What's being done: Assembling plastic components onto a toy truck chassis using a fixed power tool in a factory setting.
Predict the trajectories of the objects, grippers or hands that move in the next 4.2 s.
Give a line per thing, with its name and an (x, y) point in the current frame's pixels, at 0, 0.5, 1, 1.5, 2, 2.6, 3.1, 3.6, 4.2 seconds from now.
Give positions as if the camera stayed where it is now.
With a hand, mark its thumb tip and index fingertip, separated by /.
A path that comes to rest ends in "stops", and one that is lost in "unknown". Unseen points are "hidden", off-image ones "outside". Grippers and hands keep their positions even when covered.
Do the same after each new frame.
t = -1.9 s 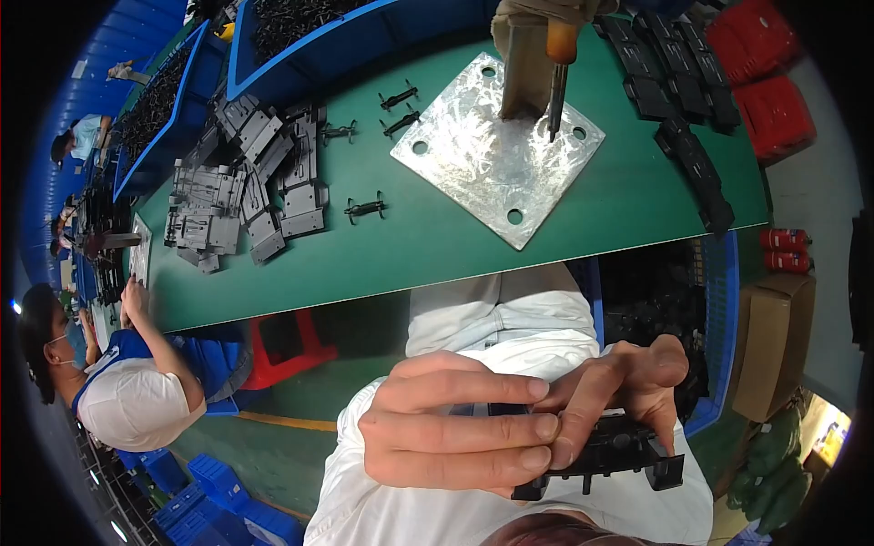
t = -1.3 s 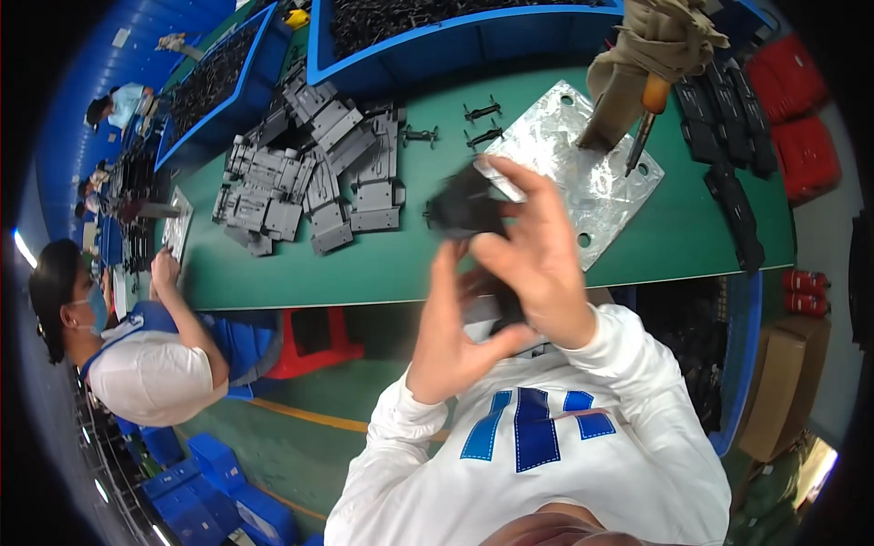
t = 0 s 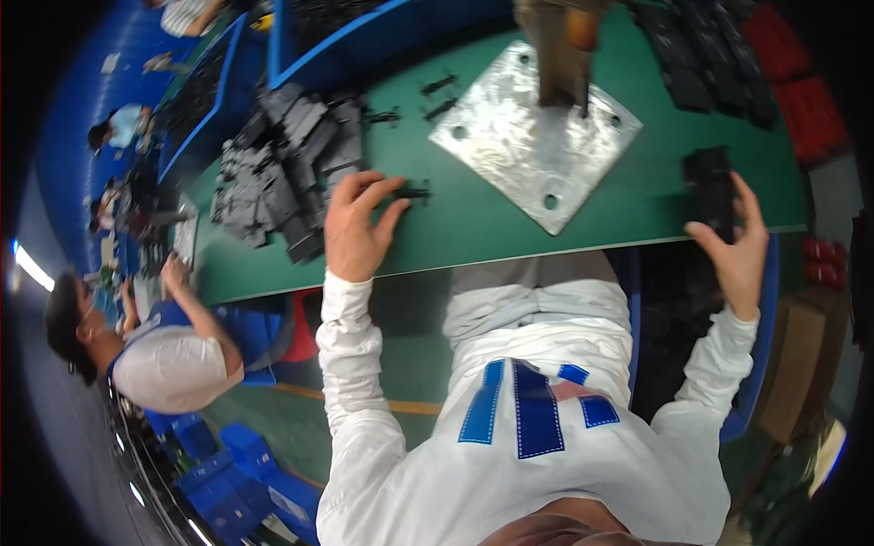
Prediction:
black toy truck chassis: (712, 197) (598, 277) (568, 296) (570, 287) (597, 276) (613, 227) (595, 196) stops
left hand: (400, 202)/(395, 179) (536, 295)/(555, 238) (541, 321)/(522, 231) (549, 309)/(534, 246) (570, 271)/(558, 215) (547, 194)/(538, 167) (535, 161)/(529, 133) stops
right hand: (693, 223)/(724, 170) (576, 320)/(597, 219) (557, 331)/(549, 269) (571, 318)/(553, 260) (607, 260)/(571, 222) (612, 182)/(567, 175) (607, 162)/(552, 148) (615, 168)/(554, 155) (613, 166)/(550, 156)

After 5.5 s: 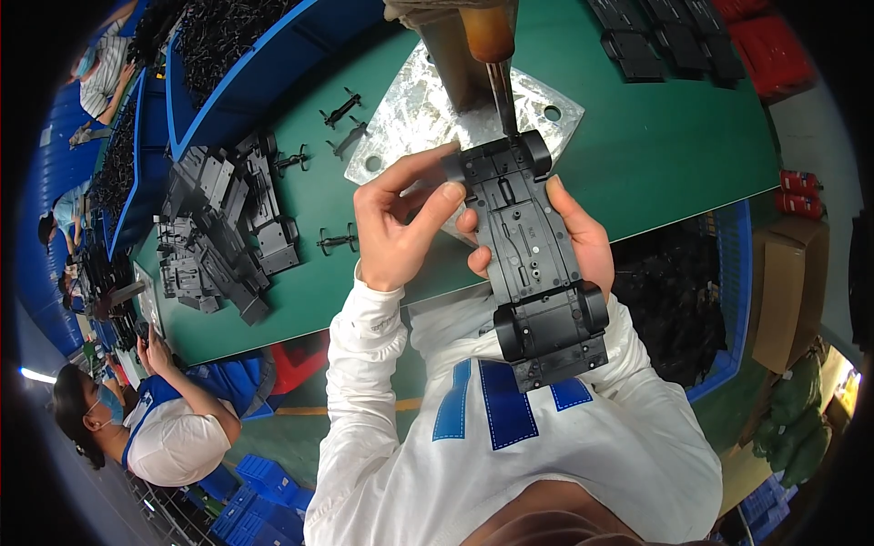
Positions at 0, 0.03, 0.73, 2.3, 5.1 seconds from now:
black toy truck chassis: (529, 255) (528, 255) (529, 256) (560, 246) (563, 245)
left hand: (451, 187)/(452, 149) (451, 188)/(452, 150) (451, 187)/(451, 149) (502, 181)/(487, 145) (499, 174)/(485, 140)
right hand: (553, 175)/(475, 176) (552, 174)/(475, 177) (552, 175)/(474, 176) (592, 175)/(530, 158) (592, 169)/(524, 156)

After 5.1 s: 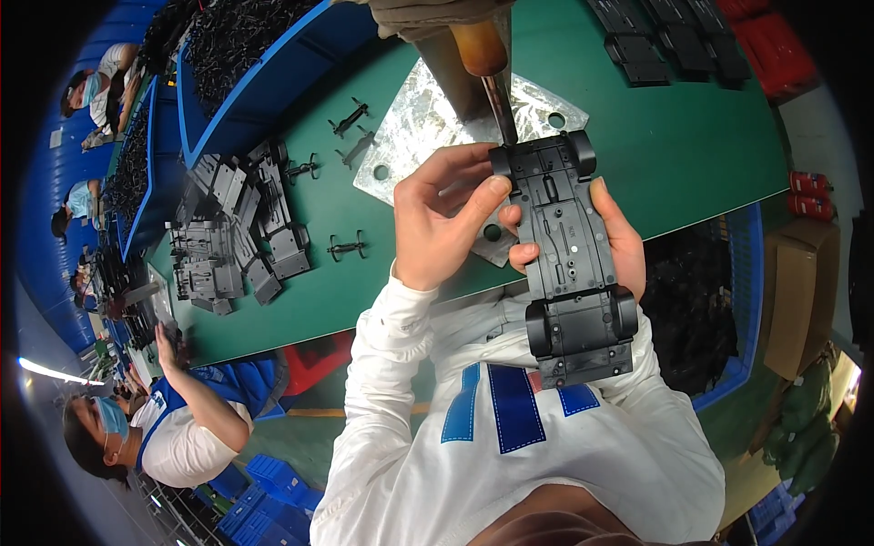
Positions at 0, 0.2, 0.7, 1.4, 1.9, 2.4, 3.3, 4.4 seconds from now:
black toy truck chassis: (567, 253) (567, 252) (567, 252) (538, 248) (530, 244) (526, 236) stops
left hand: (503, 182)/(489, 149) (503, 182)/(490, 149) (503, 182)/(489, 148) (472, 188)/(459, 163) (453, 182)/(441, 164) (451, 174)/(441, 160) stops
right hand: (596, 176)/(528, 164) (596, 176)/(528, 164) (596, 177)/(529, 163) (559, 179)/(496, 177) (550, 184)/(482, 186) (553, 178)/(484, 177) stops

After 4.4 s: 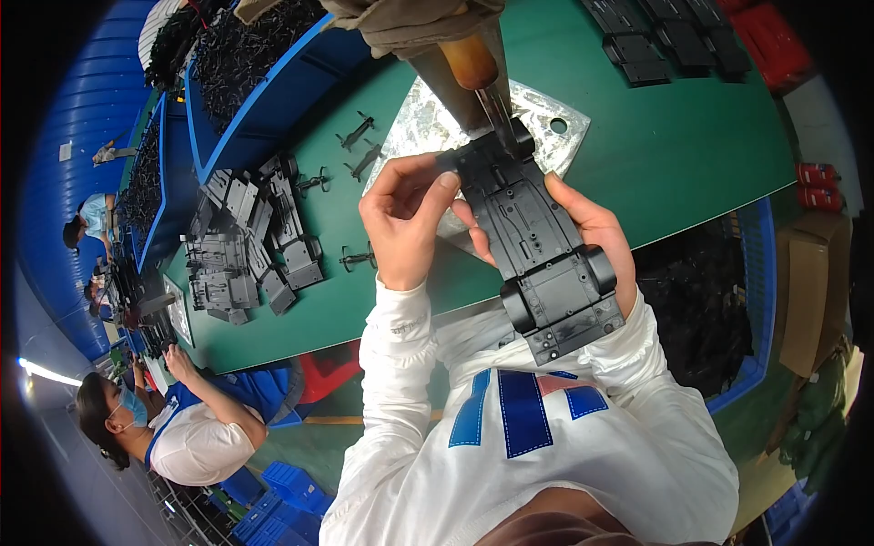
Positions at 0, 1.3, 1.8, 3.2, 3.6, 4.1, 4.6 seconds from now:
black toy truck chassis: (529, 239) (554, 234) (571, 227) stops
left hand: (453, 180)/(442, 165) (474, 184)/(465, 157) (488, 170)/(478, 143) stops
right hand: (555, 178)/(485, 183) (575, 177)/(509, 180) (594, 168)/(518, 172) (598, 164)/(525, 164) stops

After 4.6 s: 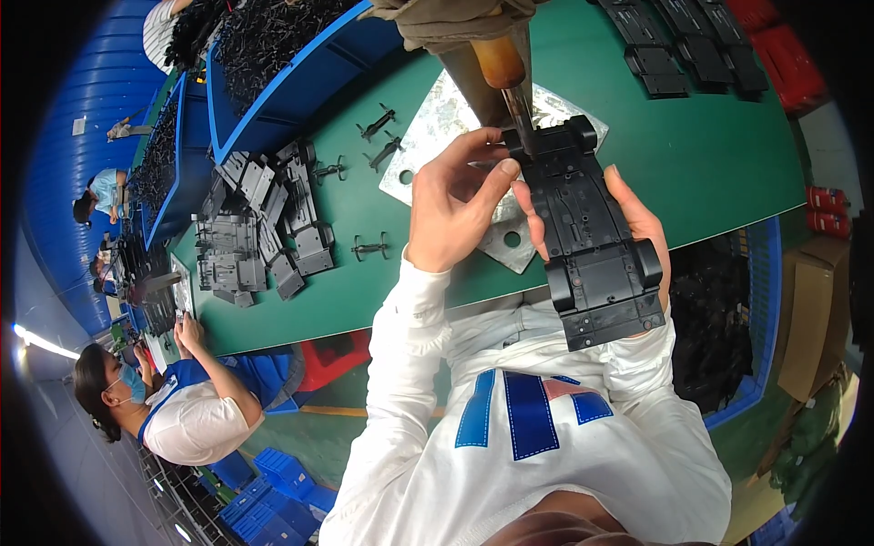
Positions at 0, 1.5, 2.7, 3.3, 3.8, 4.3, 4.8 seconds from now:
black toy truck chassis: (580, 227) (558, 289) (273, 281) (250, 270) stops
black toy truck chassis: (647, 45) (647, 45) (647, 45) (637, 15) (719, 176) (621, 313) (560, 329)
small black plastic axle bracket: (384, 153) (384, 153) (384, 153) (384, 153) (381, 147) (412, 258) (427, 302)
left hand: (511, 168)/(498, 142) (501, 260)/(491, 216) (233, 262)/(239, 257) (279, 196)/(260, 186) (394, 152)/(379, 153) (419, 251)/(383, 248) (435, 300)/(416, 276)
right hand: (614, 171)/(543, 166) (582, 267)/(546, 242) (641, 162)/(661, 127) (615, 14)/outside (731, 132)/(695, 117) (638, 287)/(601, 254) (567, 324)/(566, 226)

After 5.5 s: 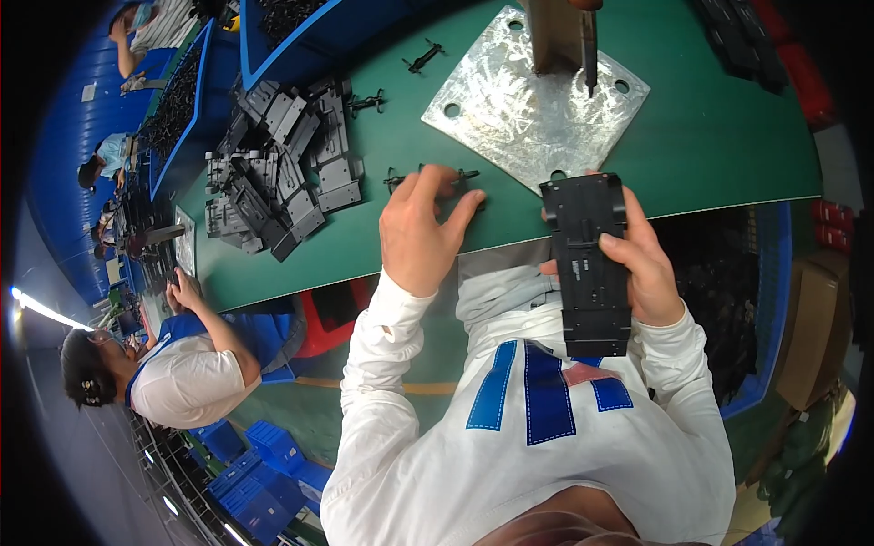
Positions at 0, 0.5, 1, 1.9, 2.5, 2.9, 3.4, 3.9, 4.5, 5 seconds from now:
black toy truck chassis: (591, 262) (567, 277) (573, 280) (587, 273) (583, 275) (586, 273) (575, 278) (588, 269) (574, 271) (564, 271)
small black plastic axle bracket: (462, 180) (551, 230) (555, 235) (583, 253) (578, 281) (580, 280) (581, 260) (581, 240) (554, 268) (546, 266)
left hand: (466, 195)/(453, 181) (528, 244)/(546, 223) (529, 247)/(549, 234) (558, 269)/(533, 208) (539, 274)/(531, 237) (552, 284)/(538, 238) (564, 274)/(555, 256) (551, 263)/(539, 225) (540, 294)/(536, 240) (531, 302)/(526, 244)
right hand: (603, 241)/(588, 174) (568, 260)/(556, 187) (565, 266)/(557, 199) (609, 248)/(591, 215) (587, 289)/(596, 235) (584, 293)/(602, 239) (551, 298)/(563, 241) (604, 227)/(589, 205) (554, 295)/(572, 232) (567, 297)/(562, 232)

